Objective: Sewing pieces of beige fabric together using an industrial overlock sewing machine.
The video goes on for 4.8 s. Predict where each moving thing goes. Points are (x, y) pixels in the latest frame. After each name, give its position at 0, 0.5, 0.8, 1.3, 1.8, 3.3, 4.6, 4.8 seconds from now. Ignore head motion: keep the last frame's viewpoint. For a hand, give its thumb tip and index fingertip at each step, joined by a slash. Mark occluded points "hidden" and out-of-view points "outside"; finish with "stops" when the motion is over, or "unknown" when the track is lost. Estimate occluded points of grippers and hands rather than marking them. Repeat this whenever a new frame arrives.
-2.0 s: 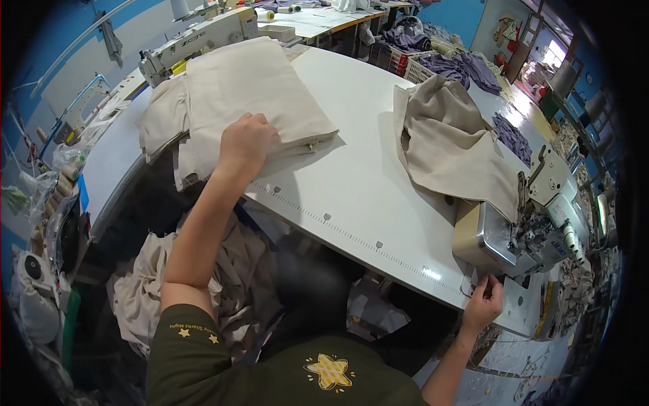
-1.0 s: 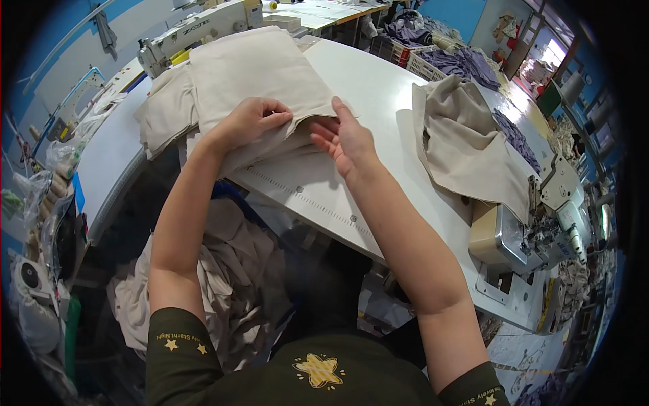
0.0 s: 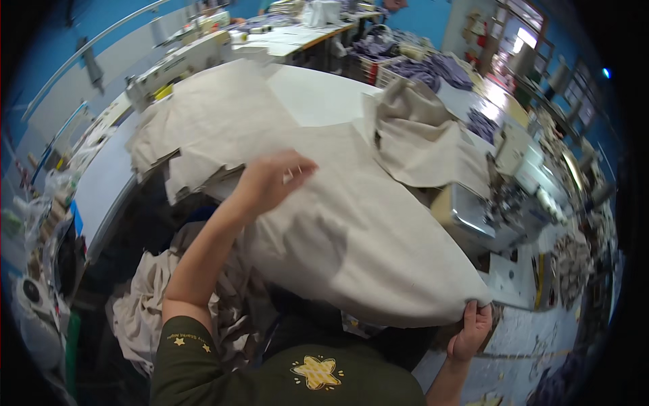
beige fabric panel: (345, 223) (390, 248) (413, 243) (401, 276) (406, 226) (421, 219) (416, 220) (417, 223)
left hand: (309, 175)/(311, 170) (355, 152)/(342, 139) (347, 137)/(348, 136) (251, 114)/(252, 116) (412, 161)/(425, 146) (426, 113)/(428, 110) (461, 154)/(456, 152) (463, 153)/(459, 152)
right hand: (470, 299)/(471, 288) (477, 317)/(477, 307) (525, 303)/(524, 296) (508, 283)/(506, 279) (478, 240)/(477, 234) (450, 292)/(458, 284) (442, 301)/(441, 297) (440, 303)/(438, 300)

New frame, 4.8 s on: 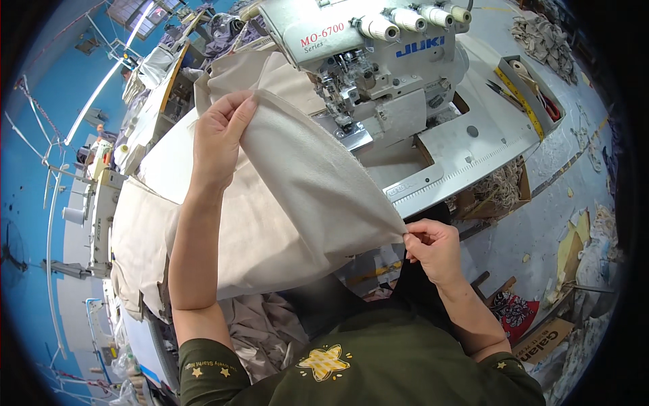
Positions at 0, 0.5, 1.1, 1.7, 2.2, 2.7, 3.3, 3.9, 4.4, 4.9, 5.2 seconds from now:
beige fabric panel: (279, 208) (291, 207) (305, 225) (304, 221) (305, 212) (297, 183) (281, 163) (270, 149) (260, 136) (281, 190) (272, 182)
left hand: (252, 100)/(259, 97) (251, 100)/(252, 95) (330, 149)/(328, 141) (330, 138)/(331, 130) (319, 129)/(323, 121) (283, 89)/(294, 81) (257, 62)/(256, 51) (325, 181)/(341, 157) (317, 167)/(334, 147) (283, 133)/(277, 113) (236, 205)/(227, 200)
right hand: (404, 236)/(401, 232) (402, 247)/(399, 232) (408, 301)/(410, 297) (409, 296)/(407, 291) (410, 287)/(408, 283) (395, 246)/(393, 237) (364, 169)/(361, 159) (374, 169)/(359, 144) (360, 161)/(358, 142) (374, 203)/(384, 182) (375, 213)/(382, 203)

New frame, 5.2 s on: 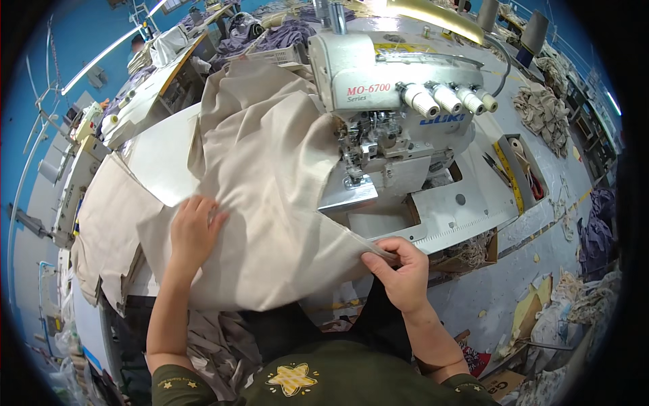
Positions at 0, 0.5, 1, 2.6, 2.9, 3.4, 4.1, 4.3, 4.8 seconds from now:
beige fabric panel: (266, 208) (273, 215) (273, 209) (278, 183) (276, 183) (277, 179) (285, 217) (278, 238) (291, 253)
left hand: (221, 219)/(213, 212) (213, 224)/(202, 201) (270, 216)/(275, 176) (349, 243)/(341, 230) (349, 242)/(346, 231) (340, 235)/(343, 226) (334, 220)/(336, 214) (317, 191)/(320, 188) (306, 184)/(306, 181)
right hand: (360, 260)/(368, 252) (374, 251)/(379, 244) (336, 220)/(341, 212) (360, 250)/(365, 236) (352, 253)/(358, 234) (358, 245)/(358, 235) (356, 243)/(356, 229) (342, 291)/(347, 277) (345, 306)/(362, 304)

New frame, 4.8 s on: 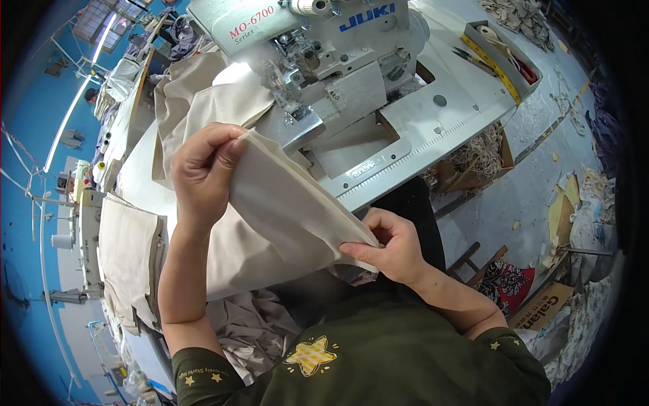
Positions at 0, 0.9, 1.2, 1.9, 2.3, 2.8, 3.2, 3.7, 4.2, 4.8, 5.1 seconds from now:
beige fabric panel: (259, 213) (263, 209) (263, 206) (257, 205) (272, 199) (267, 196) (270, 184) (269, 184) (268, 181) (268, 183) (260, 181)
left hand: (241, 140)/(244, 137) (211, 123)/(217, 115) (212, 120)/(218, 110) (219, 115)/(225, 114) (244, 119)/(244, 118) (287, 139)/(282, 127) (286, 124)/(275, 114) (277, 124)/(274, 121) (279, 131)/(280, 123) (271, 129)/(278, 115) (254, 113)/(264, 98)
right hand: (344, 252)/(362, 245) (379, 241)/(373, 247) (379, 219)/(387, 208) (366, 232)/(373, 231) (375, 239)/(374, 238) (384, 260)/(384, 256) (389, 255)/(392, 249) (387, 256)/(386, 249) (389, 252)/(389, 246) (385, 253)/(387, 247) (376, 242)/(380, 235)

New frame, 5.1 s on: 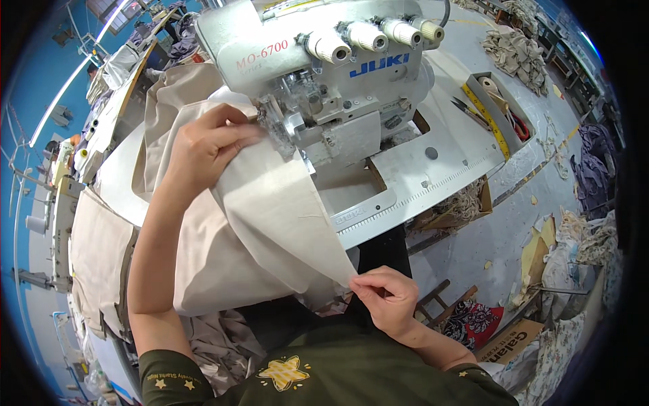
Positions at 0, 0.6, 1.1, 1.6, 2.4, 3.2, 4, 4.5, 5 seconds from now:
beige fabric panel: (248, 213) (244, 205) (238, 217) (249, 214) (243, 193) (236, 184) (204, 187) (218, 193) (221, 226)
left hand: (251, 141)/(264, 129) (210, 242)/(207, 238) (136, 245)/(135, 235) (198, 214)/(198, 194) (242, 130)/(260, 112) (261, 167)/(255, 137) (249, 160)/(258, 141) (182, 175)/(179, 162) (179, 247)/(155, 222)
right hand: (353, 284)/(358, 278) (351, 269)/(354, 265) (345, 276)/(351, 267) (349, 274)/(349, 267) (344, 250)/(345, 242) (318, 183)/(316, 172) (297, 246)/(309, 226) (324, 244)/(332, 234) (346, 192)/(351, 185)

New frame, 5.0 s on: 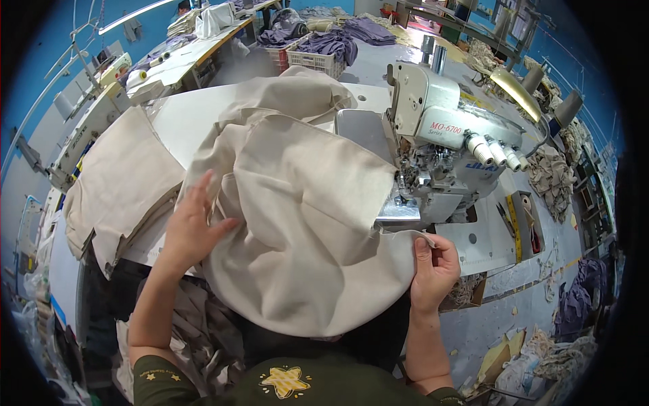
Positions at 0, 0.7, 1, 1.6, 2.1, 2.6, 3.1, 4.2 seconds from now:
beige fabric panel: (299, 223) (317, 202) (321, 201) (320, 214) (279, 215) (276, 199) (271, 197) (327, 215)
left hand: (230, 220)/(216, 184) (384, 225)/(391, 211) (383, 230)/(385, 224) (388, 242)/(385, 240) (383, 241)/(384, 233) (399, 254)/(401, 247) (382, 242)/(388, 233) (363, 147)/(379, 151)
right hand: (419, 240)/(422, 237) (391, 234)/(409, 223) (400, 235)/(411, 228) (398, 254)/(411, 257) (394, 266)/(403, 270) (405, 267)/(411, 261) (387, 255)/(391, 249) (345, 296)/(354, 284)

